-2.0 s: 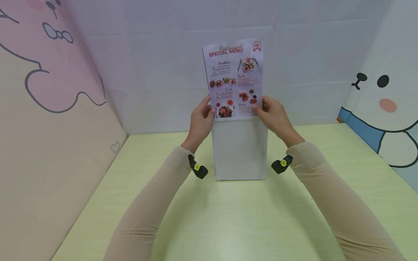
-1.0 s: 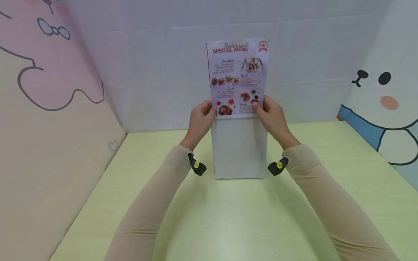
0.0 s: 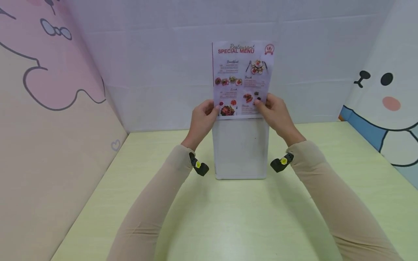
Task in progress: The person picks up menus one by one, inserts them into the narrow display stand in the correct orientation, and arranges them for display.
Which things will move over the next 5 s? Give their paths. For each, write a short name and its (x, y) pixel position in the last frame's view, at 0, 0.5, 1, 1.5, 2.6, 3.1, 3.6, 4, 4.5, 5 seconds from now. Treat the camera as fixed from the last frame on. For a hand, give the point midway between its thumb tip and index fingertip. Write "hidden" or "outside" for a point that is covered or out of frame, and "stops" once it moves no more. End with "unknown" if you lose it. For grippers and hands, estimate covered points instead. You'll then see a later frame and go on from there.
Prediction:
left hand: (219, 105) (221, 100) (221, 102) (221, 102) (220, 99) (220, 99) (219, 97) (220, 97) (218, 96) (220, 93)
right hand: (254, 99) (255, 97) (255, 98) (255, 98) (259, 94) (259, 96) (257, 95) (259, 91) stops

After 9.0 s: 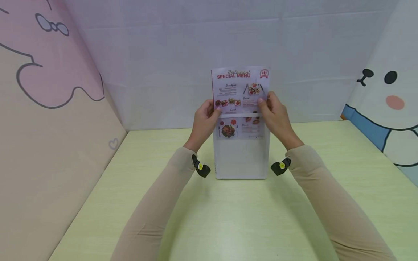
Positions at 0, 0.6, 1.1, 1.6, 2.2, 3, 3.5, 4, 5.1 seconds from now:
printed special menu sheet: (241, 105) (240, 108) (240, 108) (240, 108) (240, 110) (240, 111) (241, 112) (240, 114) (241, 116)

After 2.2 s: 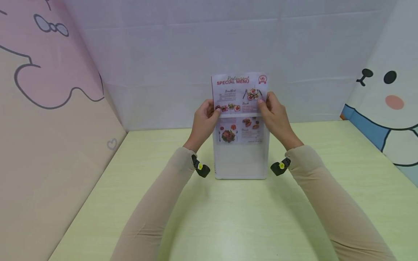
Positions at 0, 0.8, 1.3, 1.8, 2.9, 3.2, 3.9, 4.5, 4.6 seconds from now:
printed special menu sheet: (240, 110) (240, 112) (241, 113) (241, 114) (241, 116) stops

